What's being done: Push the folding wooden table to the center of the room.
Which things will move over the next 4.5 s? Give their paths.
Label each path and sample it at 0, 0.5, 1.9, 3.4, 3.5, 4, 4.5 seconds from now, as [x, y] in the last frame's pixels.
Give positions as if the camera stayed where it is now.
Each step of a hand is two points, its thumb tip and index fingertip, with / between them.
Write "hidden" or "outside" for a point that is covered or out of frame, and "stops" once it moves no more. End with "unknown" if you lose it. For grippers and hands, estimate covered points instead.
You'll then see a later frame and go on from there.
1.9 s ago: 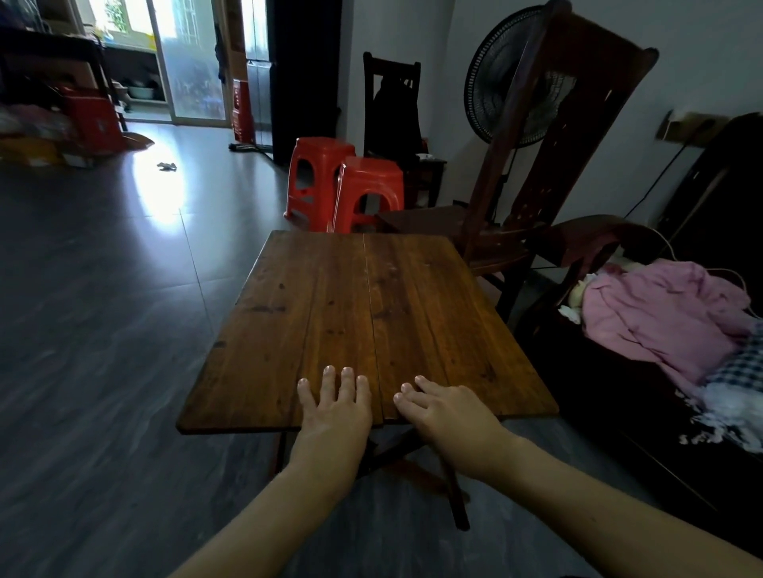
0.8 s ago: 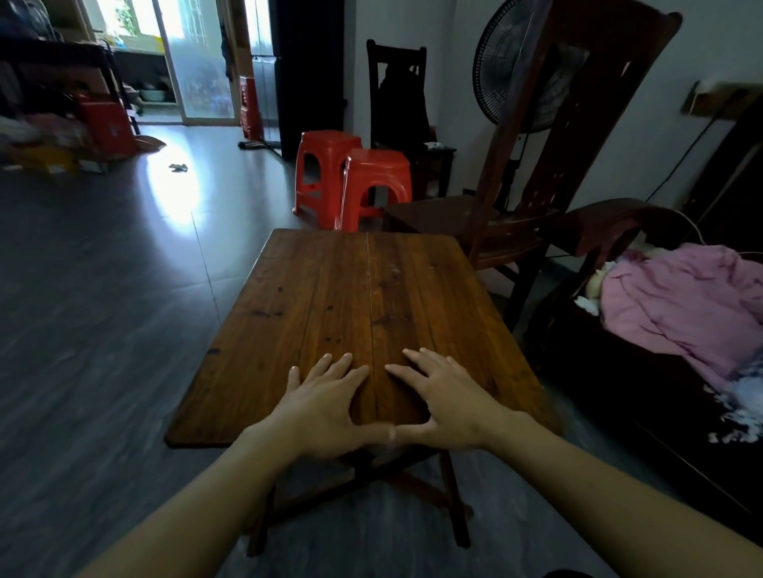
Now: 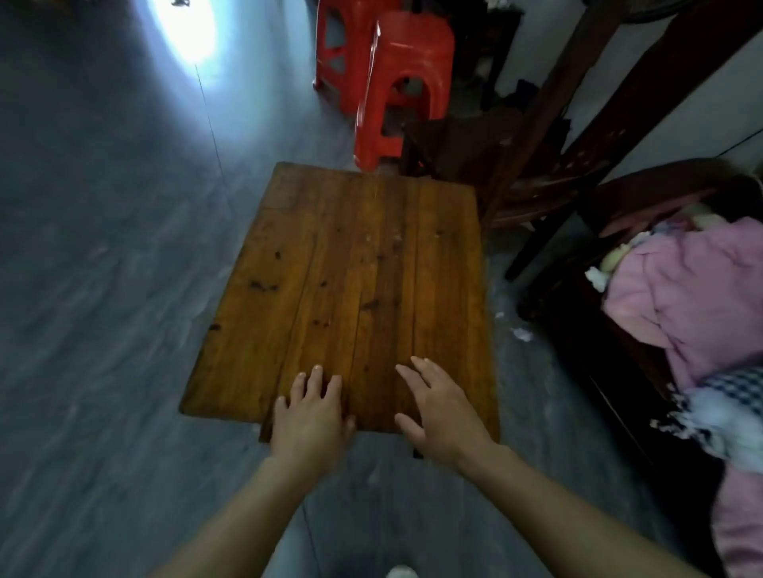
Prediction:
folding wooden table: [358, 292] [358, 292] [360, 304] [230, 342] [212, 348] [140, 355] [40, 369]
left hand: [354, 410]/[338, 368] [430, 367]/[394, 338] [483, 322]/[432, 294] [341, 390]/[296, 344] [326, 395]/[280, 348] [250, 392]/[193, 345] [168, 388]/[74, 346]
right hand: [393, 411]/[401, 357] [507, 346]/[505, 292] [477, 279]/[441, 250] [356, 291]/[305, 277] [342, 291]/[287, 283] [271, 285]/[202, 280] [172, 280]/[83, 278]

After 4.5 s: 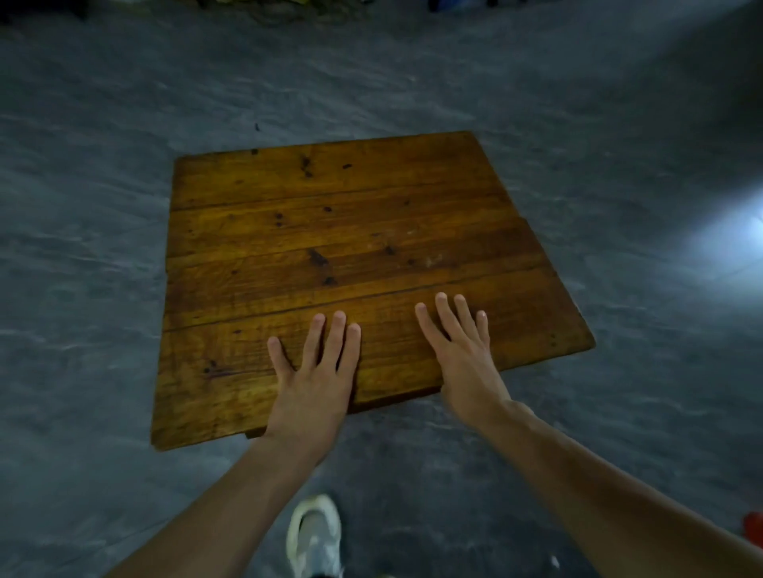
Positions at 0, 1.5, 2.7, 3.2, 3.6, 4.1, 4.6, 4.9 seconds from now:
folding wooden table: [352, 268] [324, 112] [331, 156] [333, 153] [333, 157] [320, 152] [332, 154] [326, 157]
left hand: [316, 402]/[346, 319] [305, 190]/[318, 121] [319, 249]/[331, 173] [350, 226]/[310, 160] [353, 238]/[314, 166] [335, 228]/[302, 165] [347, 234]/[315, 169] [343, 231]/[310, 171]
right hand: [447, 368]/[426, 297] [404, 166]/[378, 103] [421, 212]/[387, 156] [383, 228]/[370, 154] [383, 227]/[371, 153] [368, 223]/[363, 156] [403, 222]/[374, 155] [398, 223]/[369, 156]

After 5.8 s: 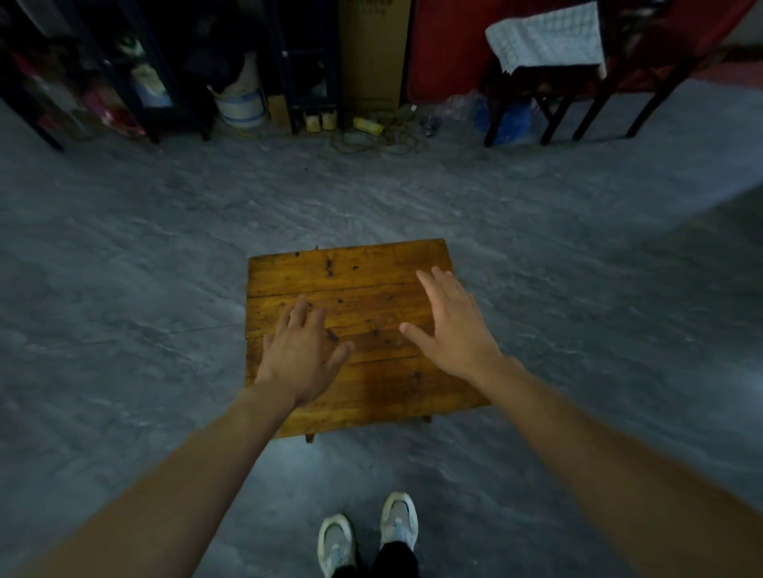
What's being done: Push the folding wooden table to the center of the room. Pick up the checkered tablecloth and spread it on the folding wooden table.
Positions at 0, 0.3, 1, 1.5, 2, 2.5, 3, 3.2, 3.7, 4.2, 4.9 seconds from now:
left hand: [352, 340]/[324, 303] [314, 329]/[286, 284] [142, 361]/[158, 271] outside/[27, 400] outside outside outside outside outside outside outside
right hand: [401, 318]/[422, 266] [430, 321]/[462, 261] [239, 466]/[346, 358] outside outside outside/[1, 52] outside outside outside outside outside

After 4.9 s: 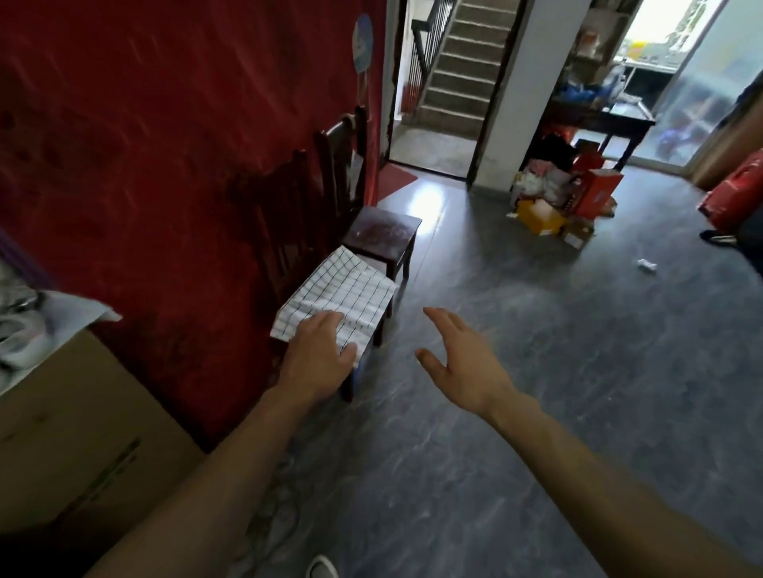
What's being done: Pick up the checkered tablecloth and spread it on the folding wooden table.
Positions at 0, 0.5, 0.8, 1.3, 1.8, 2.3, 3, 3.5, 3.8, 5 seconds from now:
white checkered tablecloth: [340, 298] [340, 298] [340, 298] [340, 298] [340, 298] [340, 298] [341, 295] [341, 285] [342, 260] [378, 206]
left hand: [354, 342]/[339, 311] [365, 276]/[355, 259] [356, 249]/[345, 238] [330, 237]/[327, 229] [328, 258]/[328, 248] [321, 304]/[323, 293] [310, 305]/[321, 301] [322, 280]/[323, 280] [329, 242]/[330, 242] [349, 95]/[352, 93]
right hand: [418, 349]/[429, 303] [407, 269]/[413, 242] [397, 237]/[402, 218] [368, 241]/[376, 230] [357, 263]/[365, 252] [344, 308]/[352, 298] [349, 320]/[350, 313] [357, 293]/[356, 293] [372, 252]/[371, 250] [460, 121]/[460, 120]

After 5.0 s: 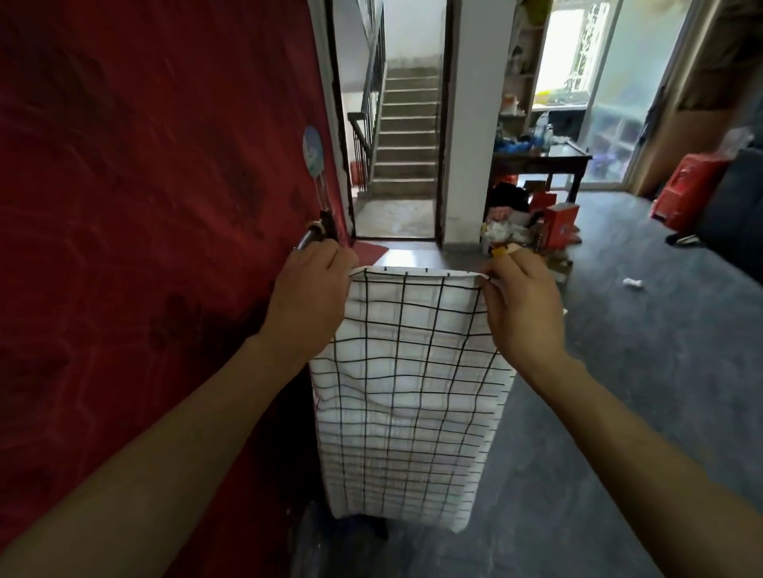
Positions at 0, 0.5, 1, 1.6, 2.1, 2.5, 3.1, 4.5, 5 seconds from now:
white checkered tablecloth: [405, 387] [478, 512] outside hidden hidden hidden hidden hidden hidden
left hand: [343, 273]/[347, 270] [393, 381]/[401, 377] outside unknown
right hand: [486, 277]/[485, 276] [681, 423]/[664, 407] unknown

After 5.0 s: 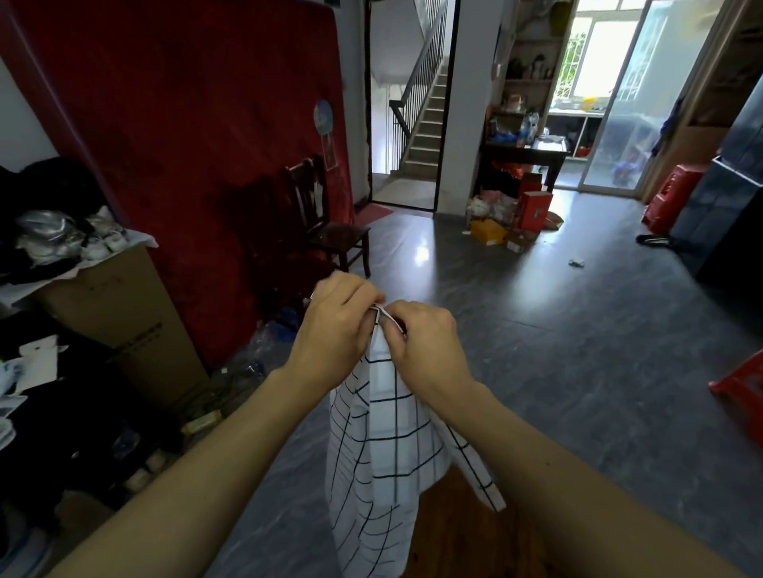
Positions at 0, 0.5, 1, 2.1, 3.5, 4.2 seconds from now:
white checkered tablecloth: [387, 447] [380, 455] [375, 451] [298, 377] [514, 303] [538, 342]
left hand: [371, 305]/[375, 299] [374, 315]/[374, 315] [357, 347]/[377, 324] [231, 278]/[236, 270] [458, 245]/[458, 238] [492, 304]/[490, 296]
right hand: [383, 315]/[384, 320] [384, 320]/[377, 332] [370, 328]/[371, 332] [397, 329]/[405, 332] [607, 273]/[601, 266] [637, 347]/[643, 341]

